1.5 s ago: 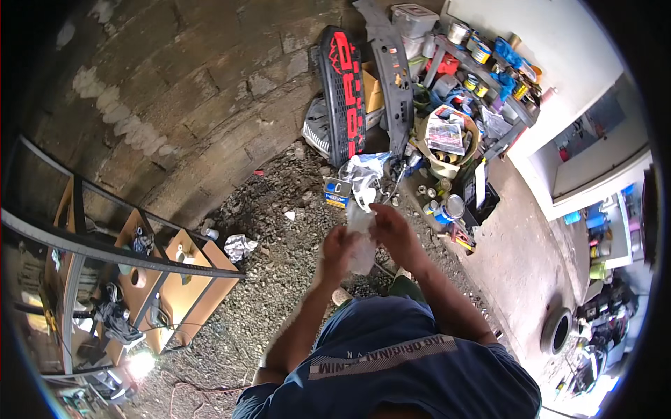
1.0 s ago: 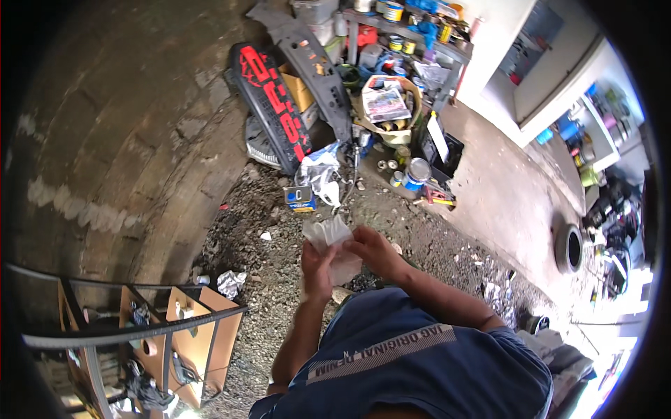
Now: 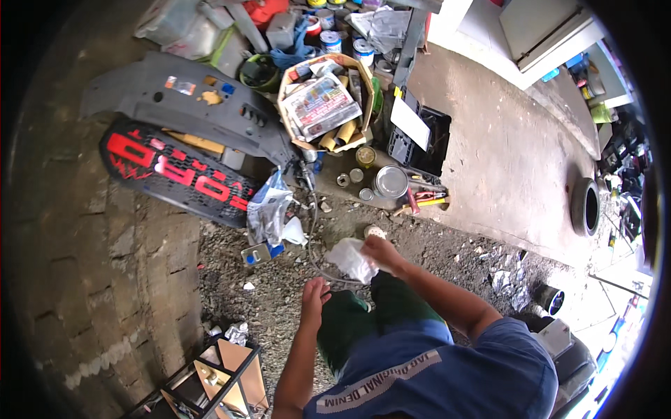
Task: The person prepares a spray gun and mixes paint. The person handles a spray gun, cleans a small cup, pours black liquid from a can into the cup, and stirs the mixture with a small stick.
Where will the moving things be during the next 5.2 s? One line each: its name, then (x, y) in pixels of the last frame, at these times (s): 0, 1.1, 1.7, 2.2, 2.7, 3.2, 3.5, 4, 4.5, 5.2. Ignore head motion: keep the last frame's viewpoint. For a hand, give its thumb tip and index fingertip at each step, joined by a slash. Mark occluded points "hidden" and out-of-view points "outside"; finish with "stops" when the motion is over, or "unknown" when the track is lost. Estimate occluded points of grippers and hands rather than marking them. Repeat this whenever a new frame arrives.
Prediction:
white mesh strainer cloth: (349, 259) (384, 177) stops
metal spray gun with cup: (309, 160) (303, 153) (315, 180) (324, 196) (306, 200) (304, 204) (301, 205) (324, 203) (344, 217) (358, 219)
round metal spray cup lid: hidden (299, 139) (322, 172) (315, 185) (290, 193) (288, 196) (288, 198) (308, 193) (357, 190) (440, 188)
left hand: (318, 281)/(321, 279) (303, 166)/(300, 169) (317, 195)/(302, 190) (330, 210)/(331, 212) (316, 212)/(317, 209) (313, 213)/(316, 212) (309, 216)/(311, 215) (332, 219)/(331, 215) (346, 226)/(339, 210) (347, 223)/(343, 208)
right hand: (361, 250)/(362, 250) (411, 180)/(415, 170) (363, 214)/(359, 200) (349, 211)/(346, 193) (344, 215)/(340, 199) (345, 215)/(344, 199) (342, 214)/(341, 201) (345, 218)/(345, 203) (340, 218)/(343, 203) (446, 182)/(435, 175)

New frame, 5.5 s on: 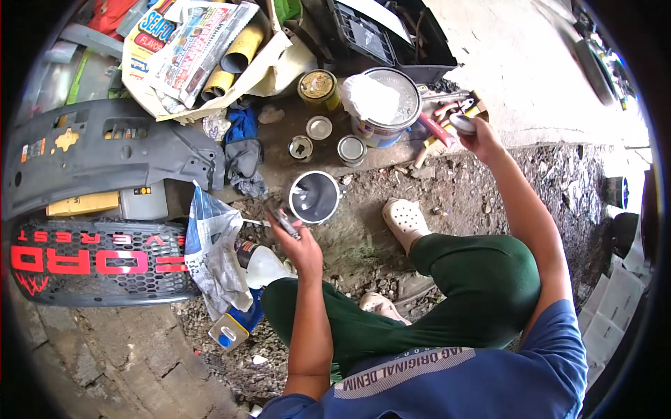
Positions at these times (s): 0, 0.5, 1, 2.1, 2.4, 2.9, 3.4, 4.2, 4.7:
metal spray gun with cup: (305, 204) (299, 210) (316, 180) (307, 185) (294, 192) (241, 209) (242, 206) (253, 234) (252, 228)
round metal spray cup lid: (462, 124) (438, 126) (445, 123) stops
small metal spray gun air cap: hidden hidden hidden (286, 195) (298, 175) (289, 179) (294, 189) (278, 216) (277, 221)
left hand: (299, 228)/(267, 211) (292, 232)/(263, 216) (317, 214)/(280, 196) (299, 215)/(267, 197) (291, 220)/(270, 202) (264, 241)/(237, 226) (246, 243)/(253, 232) (255, 259)/(269, 239) (260, 255)/(275, 239)
right hand: (468, 117)/(458, 118) (447, 126)/(448, 129) (362, 194)/(352, 191) (291, 192)/(290, 168) (300, 161)/(283, 152) (291, 182)/(288, 177) (291, 186)/(287, 183) (287, 231)/(266, 219) (285, 228)/(273, 214)

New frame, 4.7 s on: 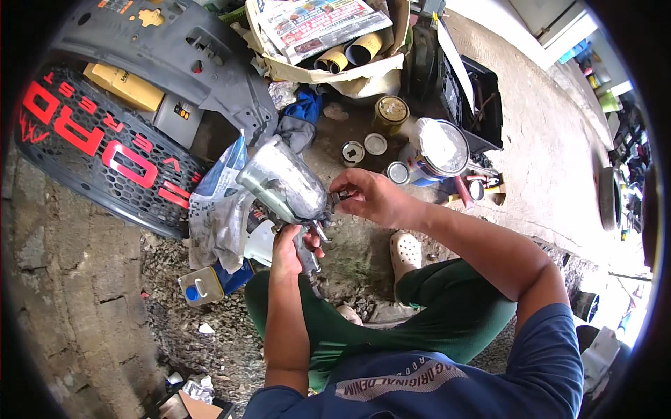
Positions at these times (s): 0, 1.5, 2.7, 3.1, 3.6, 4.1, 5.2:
metal spray gun with cup: (295, 196) (303, 194) (311, 189) (304, 189) (310, 192) (313, 193) (315, 201)
small metal spray gun air cap: (337, 197) (341, 199) (347, 196) (346, 193) (346, 198) (347, 200) (352, 208)
right hand: (341, 206)/(336, 190) (339, 212)/(340, 193) (349, 210)/(342, 189) (348, 209)/(342, 186) (348, 212)/(340, 192) (347, 209)/(340, 193) (341, 202)/(347, 211)

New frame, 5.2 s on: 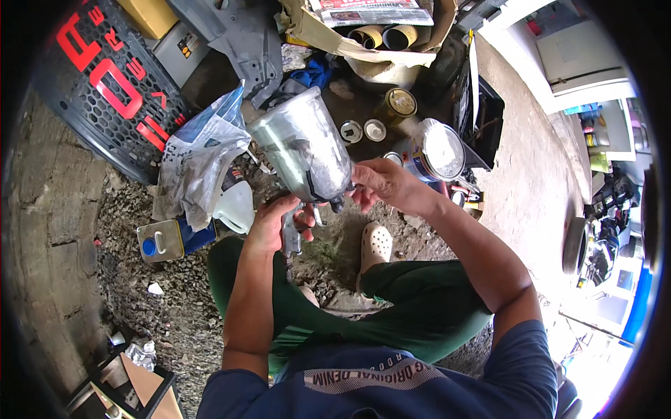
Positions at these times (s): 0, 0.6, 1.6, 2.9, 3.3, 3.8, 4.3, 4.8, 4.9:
metal spray gun with cup: (312, 169) (313, 165) (315, 168) (391, 220) (291, 186) (293, 196) (363, 223) (294, 186) (290, 192)
small metal spray gun air cap: (353, 184) (354, 178) (358, 179) (372, 184) (343, 175) (347, 178) (341, 178) stops
left hand: (291, 194)/(310, 191) (290, 190)/(310, 187) (291, 192)/(311, 190) (355, 224)/(361, 190) (277, 196)/(306, 183) (272, 194)/(301, 189) (330, 220)/(332, 187) (292, 213)/(295, 191) (289, 213)/(293, 190)
right hand: (347, 174)/(345, 186) (351, 158)/(347, 155) (356, 153)/(348, 154) (362, 166)/(358, 179) (352, 183)/(342, 165) (349, 168)/(347, 179) (351, 178)/(346, 176) (337, 157)/(329, 167) (336, 157)/(325, 165)

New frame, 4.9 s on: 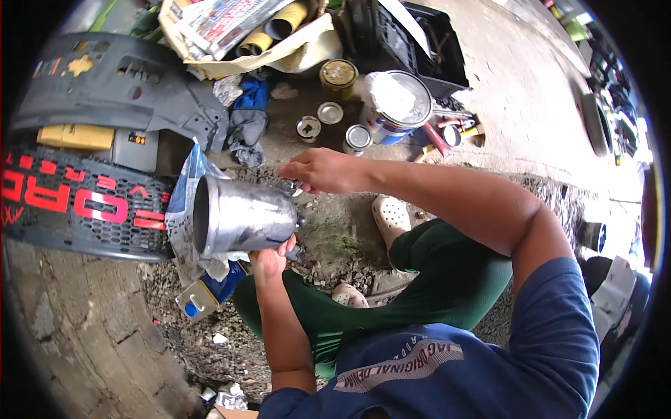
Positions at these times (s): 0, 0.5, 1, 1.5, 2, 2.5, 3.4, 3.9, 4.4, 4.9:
metal spray gun with cup: (262, 220) (270, 219) (236, 198) (275, 195) (361, 185) (272, 174) (300, 167) (331, 177) (340, 173) (327, 175)
small metal spray gun air cap: (295, 188) (295, 187) (274, 182) (300, 179) (328, 176) hidden hidden hidden hidden hidden
left hand: (274, 236)/(268, 215) (262, 227)/(266, 217) (250, 222)/(262, 216) (288, 222)/(291, 212) (323, 225)/(305, 195) (280, 196)/(284, 204) (312, 196)/(281, 189) (344, 207)/(306, 191) (351, 212)/(317, 196) (331, 207)/(312, 195)
right hand: (279, 172)/(281, 180) (279, 172)/(286, 192) (285, 147)/(293, 181) (292, 159)/(289, 164) (325, 186)/(302, 180) (332, 164)/(329, 154) (352, 171)/(349, 142) (347, 192)/(330, 141) (348, 182)/(333, 141) (329, 173)/(316, 134)

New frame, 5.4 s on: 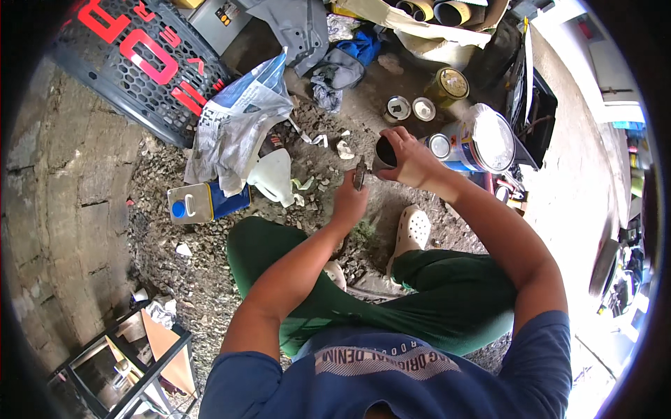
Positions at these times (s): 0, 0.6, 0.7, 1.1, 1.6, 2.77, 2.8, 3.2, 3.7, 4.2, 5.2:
metal spray gun with cup: (379, 163) (397, 159) (398, 158) (393, 171) (384, 163) (383, 162) (377, 161) (394, 163) stops
small open tin can: (397, 108) (397, 108) (397, 108) (397, 108) (397, 108) (397, 108) (397, 108) (398, 110) (382, 97) (384, 97) (384, 105)
left hand: (365, 185)/(357, 172) (376, 186)/(364, 162) (383, 189)/(367, 164) (376, 201)/(367, 188) (371, 189)/(361, 186) (372, 184)/(356, 182) (371, 184)/(354, 183) (379, 188)/(359, 162) (363, 197)/(357, 178) (362, 201)/(358, 182) (370, 188)/(370, 171)
right hand: (383, 175)/(384, 132) (403, 161)/(409, 120) (406, 163)/(411, 121) (398, 187)/(390, 140) (420, 159)/(442, 99) (508, 296)/(518, 270) (501, 274)/(514, 246) (397, 128)/(393, 97) (380, 111)/(381, 88) (381, 120)/(379, 94) (525, 157)/(548, 140)

